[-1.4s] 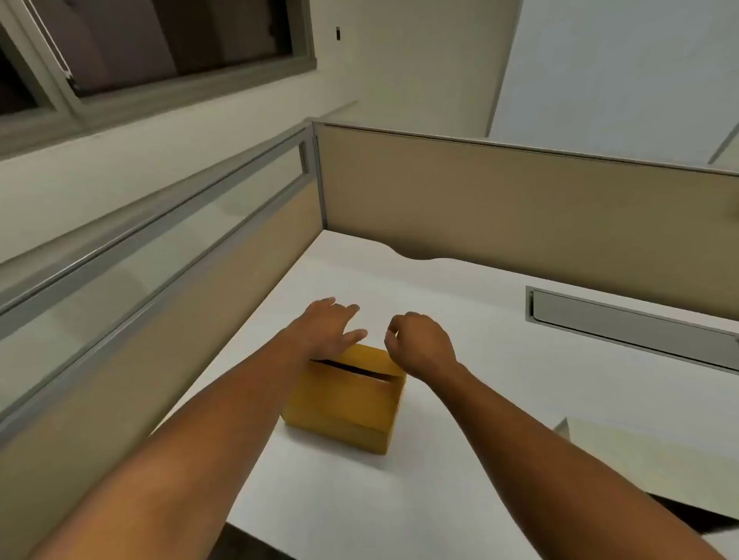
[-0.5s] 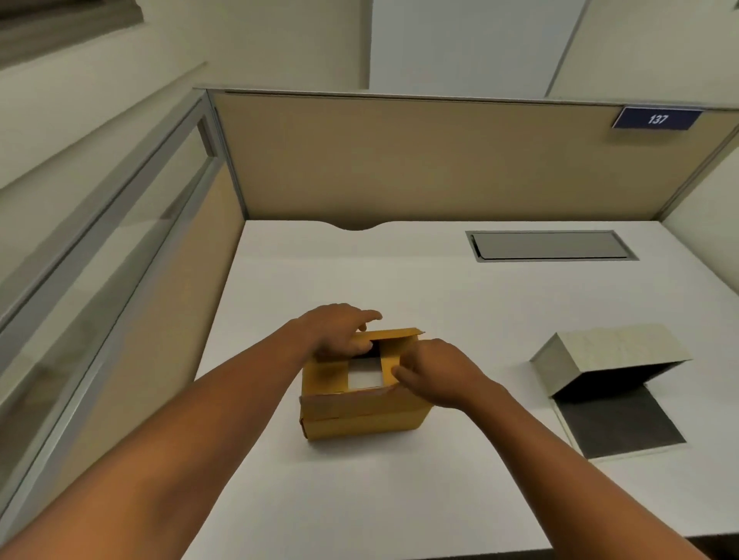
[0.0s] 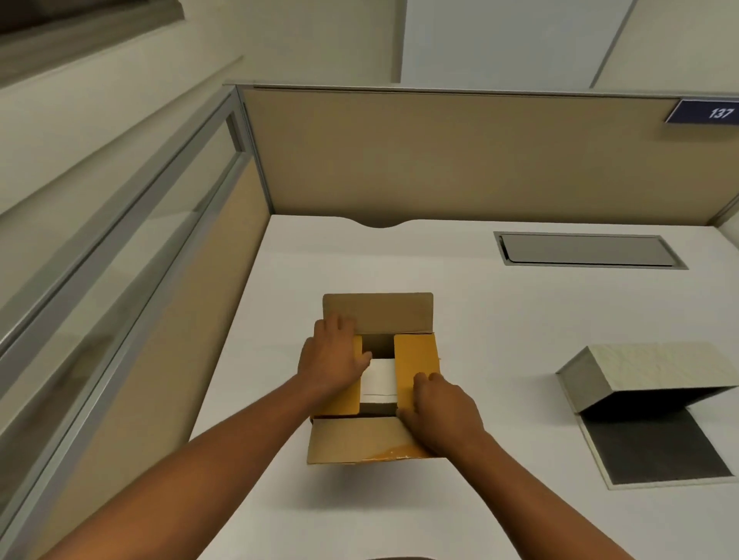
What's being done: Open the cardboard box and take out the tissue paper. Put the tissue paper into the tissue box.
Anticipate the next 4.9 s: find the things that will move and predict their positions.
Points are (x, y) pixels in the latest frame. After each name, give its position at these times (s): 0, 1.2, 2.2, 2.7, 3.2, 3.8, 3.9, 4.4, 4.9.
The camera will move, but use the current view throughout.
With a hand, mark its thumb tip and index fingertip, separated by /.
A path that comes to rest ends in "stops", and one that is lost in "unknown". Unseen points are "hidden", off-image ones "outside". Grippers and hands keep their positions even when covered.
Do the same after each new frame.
stack of white tissue paper: (378, 382) (378, 382) (381, 387) (382, 388) (387, 370) (407, 365) (414, 372) (487, 443) (648, 516)
left hand: (370, 351)/(352, 319) (394, 366)/(394, 340) (402, 397)/(391, 375) (403, 399)/(399, 372) (406, 388)/(407, 347) (429, 388)/(439, 335) (437, 395)/(447, 345) (531, 465)/(501, 445) (671, 495)/(611, 487)
right hand: (393, 404)/(413, 388) (475, 384)/(469, 392) (477, 383)/(474, 393) (479, 381)/(477, 391) (479, 369)/(478, 378) (495, 315)/(460, 318) (504, 327)/(462, 333) (596, 404)/(540, 415) (736, 503)/(689, 490)

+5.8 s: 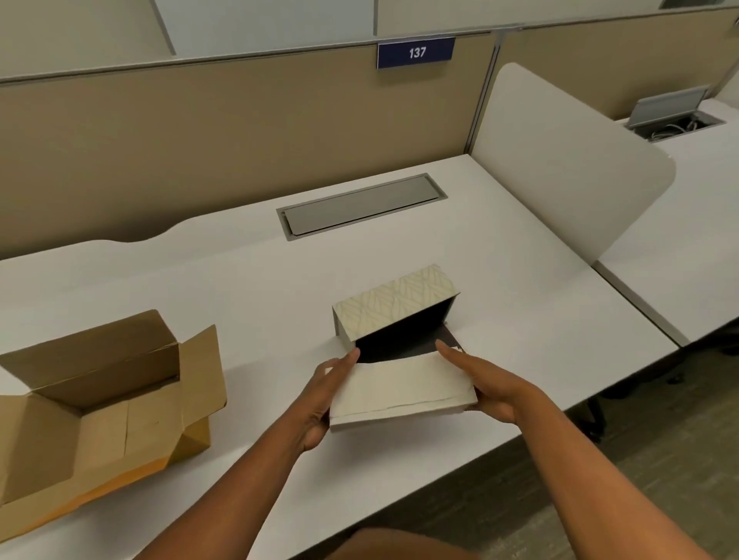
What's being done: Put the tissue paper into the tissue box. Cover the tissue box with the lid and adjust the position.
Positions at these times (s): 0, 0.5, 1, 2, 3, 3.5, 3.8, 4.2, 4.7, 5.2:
stack of white tissue paper: (401, 389) (410, 368) (424, 347) (415, 341) (416, 339) (413, 340) (413, 340) (414, 339) (409, 340) (408, 342)
left hand: (361, 352)/(364, 364) (373, 350)/(373, 365) (376, 353)/(377, 357) (369, 355)/(375, 354) (368, 350)/(347, 360) (369, 355)/(349, 359) (369, 355)/(351, 359) (363, 337)/(320, 328) (444, 376)/(439, 329) (450, 356)/(429, 323)
right hand: (433, 348)/(428, 360) (439, 333)/(435, 347) (443, 312)/(439, 328) (440, 307)/(444, 318) (452, 319)/(450, 326) (449, 328)/(450, 328) (450, 329)/(448, 327) (463, 289)/(458, 292) (446, 286)/(445, 287) (447, 286)/(444, 287)

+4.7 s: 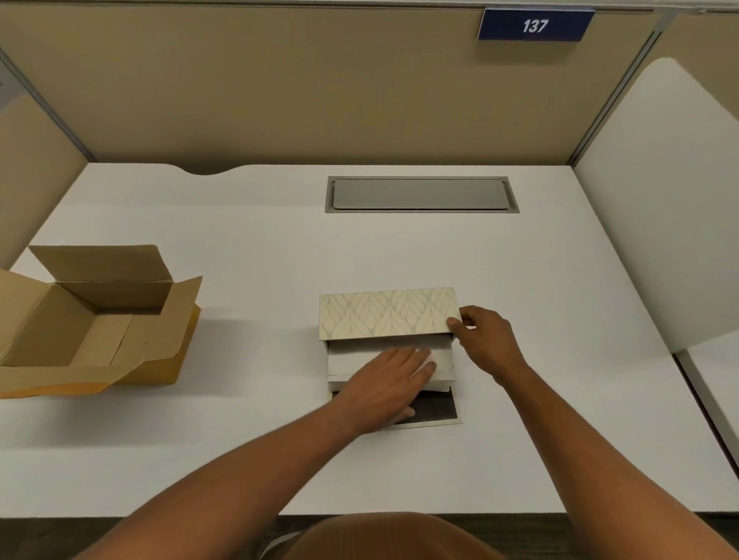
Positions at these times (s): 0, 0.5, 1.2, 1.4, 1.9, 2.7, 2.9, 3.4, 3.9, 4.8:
stack of white tissue paper: (388, 360) (387, 361) (403, 367) (403, 367) (403, 367) hidden hidden hidden hidden hidden
cream patterned tissue box with hinged lid: (389, 318) (388, 319) (389, 323) (390, 327) (390, 342) (394, 364) (395, 371) (396, 376) stops
left hand: (410, 414)/(425, 363) (431, 393)/(424, 349) (387, 401)/(368, 349) (365, 403)/(355, 346) (431, 416)/(420, 391) (308, 435)/(321, 424) (297, 383)/(309, 388) (341, 379)/(345, 379) (337, 391)/(343, 401) (336, 375)/(324, 362)
right hand: (451, 318)/(452, 318) (452, 319)/(452, 317) (452, 327)/(455, 321) (450, 330)/(455, 324) (456, 348)/(463, 343) (460, 389)/(466, 376) (459, 400)/(465, 386) (474, 362)/(459, 376) (455, 383)/(456, 381) (448, 350)/(465, 326)

